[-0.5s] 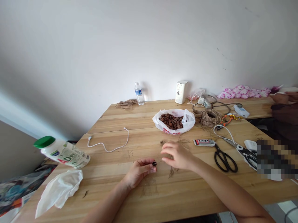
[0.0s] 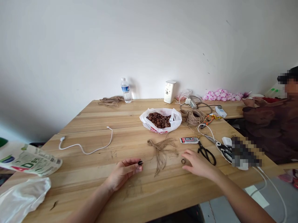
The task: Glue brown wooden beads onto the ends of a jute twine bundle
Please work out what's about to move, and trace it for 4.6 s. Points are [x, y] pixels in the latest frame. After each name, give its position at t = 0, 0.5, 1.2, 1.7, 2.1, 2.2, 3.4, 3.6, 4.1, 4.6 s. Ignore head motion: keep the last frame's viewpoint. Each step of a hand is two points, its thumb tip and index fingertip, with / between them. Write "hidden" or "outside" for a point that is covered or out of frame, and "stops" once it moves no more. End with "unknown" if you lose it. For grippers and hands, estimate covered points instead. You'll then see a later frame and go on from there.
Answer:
brown wooden bead cap: [183, 162] [180, 161] [177, 201] [177, 201] [175, 202] [175, 201] [173, 183] [173, 180] [165, 173] [141, 163]
right hand: [185, 166]/[181, 159] [178, 162]/[178, 164] [173, 180]/[169, 173] [184, 204]/[178, 202] [180, 204]/[174, 202] [179, 204]/[175, 203] [174, 184]/[172, 187] [174, 184]/[172, 183] [166, 176]/[163, 174] [142, 166]/[138, 163]

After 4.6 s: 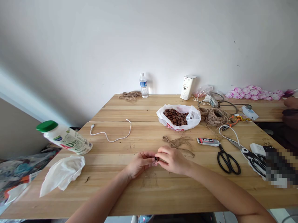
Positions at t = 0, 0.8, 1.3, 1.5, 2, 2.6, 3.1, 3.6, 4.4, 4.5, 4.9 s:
brown wooden bead: [156, 159] [156, 159] [157, 159] [157, 158] [157, 158] [156, 157] [156, 156] [157, 156] [146, 139] [146, 139] [150, 138]
jute twine bundle: [176, 144] [176, 144] [176, 144] [176, 144] [176, 144] [176, 144] [177, 149] [179, 150] [178, 152] [178, 152] [176, 151]
left hand: [155, 160]/[158, 156] [155, 161]/[157, 156] [156, 159]/[158, 157] [155, 158]/[158, 155] [154, 159]/[157, 154] [154, 158]/[155, 153] [154, 156]/[151, 150] [154, 155]/[150, 149] [149, 140]/[147, 137] [149, 140]/[146, 137] [147, 138]/[143, 137]
right hand: [159, 161]/[155, 158] [157, 161]/[154, 158] [157, 160]/[154, 157] [158, 160]/[155, 153] [160, 159]/[157, 156] [162, 159]/[157, 155] [173, 146]/[170, 142] [175, 145]/[173, 143] [177, 144]/[175, 143] stops

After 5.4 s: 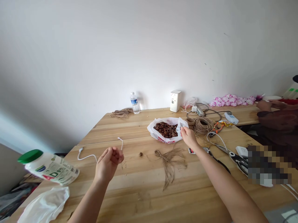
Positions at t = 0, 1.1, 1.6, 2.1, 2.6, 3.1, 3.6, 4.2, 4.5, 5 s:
brown wooden bead cap: hidden hidden hidden hidden hidden hidden hidden hidden [195, 187] [190, 183]
left hand: [115, 147]/[117, 151] [147, 159]/[150, 170] [149, 159]/[151, 170] [150, 160]/[152, 171] [151, 161]/[153, 172] [154, 165]/[158, 165] [164, 184]/[167, 170] [160, 175]/[161, 171] [158, 175]/[161, 169] [157, 178]/[160, 168]
right hand: [180, 129]/[178, 135] [176, 131]/[172, 130] [165, 133]/[163, 133] [172, 127]/[169, 126] [170, 132]/[171, 133] [166, 133]/[163, 135] [163, 182]/[156, 183] [185, 179]/[183, 184] [193, 174]/[187, 176] [203, 149]/[198, 148]

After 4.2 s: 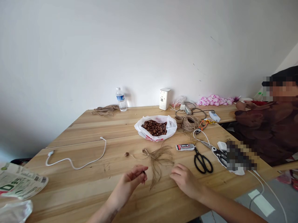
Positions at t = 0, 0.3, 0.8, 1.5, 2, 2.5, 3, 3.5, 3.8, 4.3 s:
glue tube: [185, 147] [185, 147] [182, 145] [160, 153] [159, 159] [158, 159] [158, 159] [160, 160] [161, 160] [162, 159]
left hand: [146, 174]/[148, 170] [144, 175]/[148, 167] [143, 178]/[146, 167] [145, 177]/[147, 169] [146, 178]/[148, 170] stops
right hand: [172, 176]/[169, 180] [179, 169]/[174, 172] [189, 145]/[185, 145] [156, 162]/[154, 156] [152, 168]/[152, 162] [152, 169]/[153, 167] [152, 167]/[153, 167] [153, 165]/[155, 168] [153, 166]/[154, 167] [154, 165]/[156, 166]

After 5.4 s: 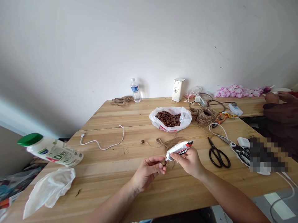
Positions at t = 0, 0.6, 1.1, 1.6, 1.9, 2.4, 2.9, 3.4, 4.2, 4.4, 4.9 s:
glue tube: [179, 149] [180, 149] [180, 147] [184, 151] [186, 152] [185, 152] [184, 153] [184, 156] stops
brown wooden bead: [163, 163] [164, 163] [165, 163] [167, 165] [169, 167] stops
left hand: [163, 165]/[164, 159] [163, 166]/[164, 159] [163, 166]/[164, 160] [167, 169]/[167, 161] [169, 170]/[169, 163] [170, 172]/[170, 165] [169, 171]/[170, 165] [168, 170]/[170, 163] [169, 171]/[171, 164] stops
right hand: [171, 154]/[172, 155] [171, 154]/[173, 155] [173, 152]/[174, 149] [182, 146]/[183, 150] [185, 139]/[185, 153] [183, 140]/[185, 153] [182, 141]/[184, 154] [180, 145]/[184, 157] stops

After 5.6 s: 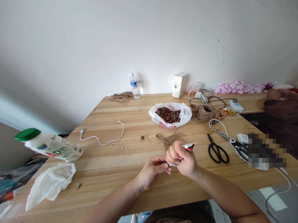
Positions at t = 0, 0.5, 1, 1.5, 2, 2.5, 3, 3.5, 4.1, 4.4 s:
jute twine bundle: [166, 141] [166, 141] [166, 141] [166, 141] [166, 141] [167, 146] [166, 146] [165, 147] [166, 143] hidden
glue tube: [183, 154] [184, 154] [186, 152] [217, 126] [193, 140] [196, 137] stops
brown wooden bead: [169, 165] [169, 165] [169, 164] [144, 142] [133, 136] [147, 143] stops
left hand: [169, 165]/[171, 162] [169, 166]/[172, 162] [169, 167]/[171, 161] [143, 147]/[144, 140] [132, 138]/[133, 134] [146, 143]/[148, 142] stops
right hand: [179, 145]/[182, 156] [179, 145]/[182, 156] [184, 143]/[186, 155] [215, 118]/[209, 122] [197, 142]/[192, 138] [164, 139]/[164, 141] [163, 143]/[164, 143] [165, 145]/[164, 149] [169, 157]/[165, 159] unknown

